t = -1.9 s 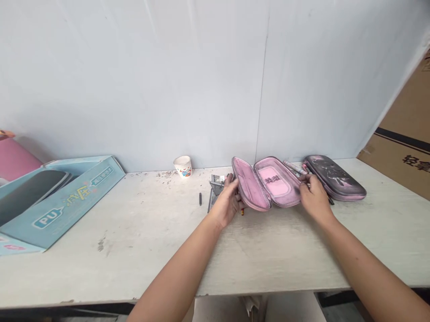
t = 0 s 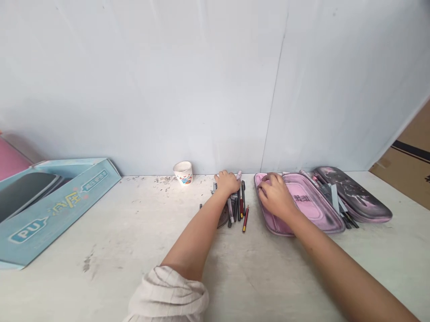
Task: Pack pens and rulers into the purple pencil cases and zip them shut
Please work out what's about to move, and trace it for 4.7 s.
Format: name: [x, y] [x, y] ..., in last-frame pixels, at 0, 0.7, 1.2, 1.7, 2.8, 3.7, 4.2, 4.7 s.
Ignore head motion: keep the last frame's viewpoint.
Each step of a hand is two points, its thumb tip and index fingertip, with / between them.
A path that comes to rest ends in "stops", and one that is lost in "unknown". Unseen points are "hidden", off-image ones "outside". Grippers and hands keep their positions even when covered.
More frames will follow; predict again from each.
thick lilac highlighter: [238, 178] [228, 222] [194, 209] [186, 216] [206, 215] [199, 206] [204, 203] [209, 201]
pink highlighter cap: hidden [230, 243] hidden hidden [186, 213] hidden hidden [245, 199]
left hand: [241, 177]/[233, 177] [233, 201]/[238, 210] [197, 198]/[203, 206] [167, 193]/[179, 199] [211, 206]/[216, 206] [202, 205]/[202, 191] unknown
right hand: [261, 190]/[258, 189] [227, 197]/[223, 195] [199, 193]/[197, 189] [192, 207]/[192, 202] [233, 220]/[230, 216] [222, 206]/[219, 199] [194, 209]/[193, 208] [246, 198]/[246, 190]

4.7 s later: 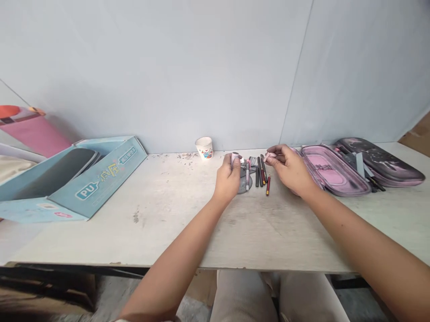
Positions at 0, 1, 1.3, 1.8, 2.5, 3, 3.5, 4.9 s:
thick lilac highlighter: [234, 161] [260, 171] [255, 172] [240, 171] [235, 173] [235, 174] [250, 170] hidden
pink highlighter cap: [270, 157] [265, 164] [260, 168] [254, 176] [245, 188] [245, 188] [262, 187] hidden
left hand: [242, 157]/[245, 159] [265, 173]/[262, 170] [260, 172]/[255, 167] [239, 157]/[248, 166] [226, 155]/[237, 163] [226, 156]/[238, 163] [237, 152]/[250, 159] [258, 174]/[255, 172]
right hand: [269, 159]/[268, 152] [267, 165]/[267, 164] [266, 167]/[259, 171] [265, 168]/[251, 171] [256, 173]/[249, 185] [255, 174]/[247, 186] [268, 168]/[260, 181] [326, 170]/[326, 168]

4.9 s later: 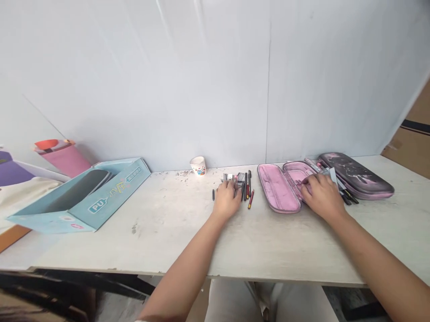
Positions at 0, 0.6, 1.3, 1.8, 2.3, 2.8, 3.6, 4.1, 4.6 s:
lilac pen with pink cap: [234, 187] [234, 187] [234, 187] [234, 187] [235, 183] [254, 183] [237, 182] [248, 179] [250, 180]
thick black pen: hidden [243, 183] [313, 176] [318, 181] [318, 188] stops
left hand: [241, 190]/[240, 189] [239, 189]/[243, 190] [311, 190]/[309, 182] [276, 180]/[275, 177] [236, 185]/[232, 186] [256, 189]/[260, 196] [230, 174]/[231, 174] [239, 178]/[239, 180] [241, 180]/[240, 180]
right hand: [302, 185]/[304, 183] [245, 187]/[246, 190] [314, 178]/[316, 179] [318, 181]/[321, 179] [277, 179]/[276, 177] [257, 177]/[257, 175] [253, 185]/[255, 194] [262, 178]/[263, 178] [262, 179]/[264, 178]

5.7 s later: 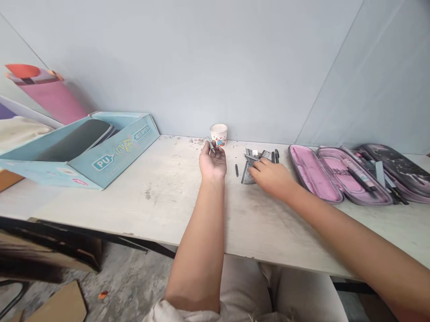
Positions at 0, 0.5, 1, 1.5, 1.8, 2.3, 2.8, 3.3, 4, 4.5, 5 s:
lilac pen with pink cap: [214, 148] [225, 153] [277, 162] [284, 162] [273, 157] [255, 153] [317, 158] [307, 161] [303, 166] [303, 167] [301, 169]
small black ink cartridge: [236, 170] [246, 157] [291, 156] [284, 157] [271, 151] [255, 144] hidden hidden hidden hidden hidden
left hand: [209, 142]/[210, 143] [222, 143]/[224, 144] [275, 164]/[283, 158] [279, 169]/[284, 163] [269, 162]/[272, 156] [255, 157]/[255, 152] [264, 166]/[270, 160] [269, 169]/[275, 164] [278, 172]/[282, 165] stops
right hand: [256, 174]/[255, 175] [247, 164]/[246, 160] [301, 153]/[301, 152] [289, 163]/[286, 152] [275, 162]/[277, 144] [277, 177]/[275, 167] [329, 161]/[318, 157] [325, 163]/[314, 159] [316, 164]/[311, 170] [314, 166]/[309, 167] [313, 166]/[310, 172]

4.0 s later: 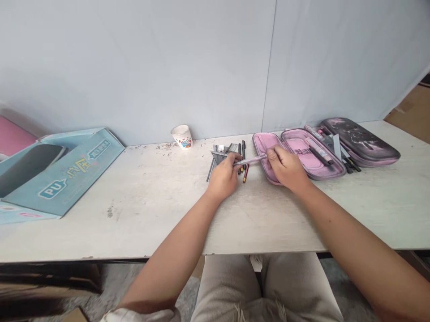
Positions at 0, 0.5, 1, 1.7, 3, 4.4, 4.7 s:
lilac pen with pink cap: [253, 159] [252, 159] [252, 163] [250, 162] [239, 155] [272, 146] [310, 133]
left hand: [237, 167]/[241, 159] [239, 167]/[242, 160] [239, 168]/[243, 161] [239, 167]/[243, 162] [247, 161]/[254, 155] [274, 163]/[273, 173] [303, 147]/[306, 149]

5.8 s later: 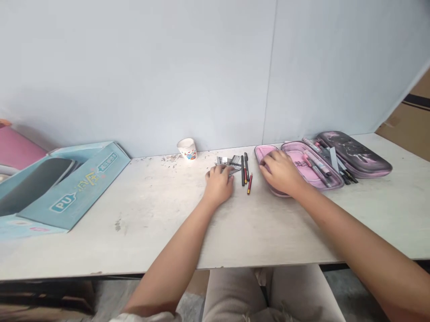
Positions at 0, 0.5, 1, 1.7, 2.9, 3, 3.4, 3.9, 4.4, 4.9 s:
slim black pen: [243, 171] [244, 179] [258, 173] [316, 162] [323, 173] stops
red and black pencil: [246, 173] [246, 173] [246, 173] [246, 173] hidden hidden [241, 178] [262, 164] [266, 162] [263, 168]
small white sharpener: [224, 160] [224, 160] [224, 160] [224, 160] [224, 160] [224, 160] [224, 160] [224, 160] [232, 161] [244, 163]
left hand: [231, 177]/[233, 170] [226, 176]/[227, 167] [257, 180]/[257, 183] [321, 173]/[314, 162] [234, 186]/[239, 182] [234, 184]/[238, 181] [228, 176]/[233, 172] [213, 162]/[218, 164] [235, 153]/[226, 157] [249, 165]/[244, 162]
right hand: [263, 166]/[264, 165] [235, 165]/[238, 161] [263, 172]/[263, 172] [323, 159]/[325, 160] [241, 177]/[245, 174] [241, 177]/[247, 175] [243, 184]/[246, 183] [266, 169]/[265, 168] [275, 165]/[272, 165] [272, 170]/[267, 170]

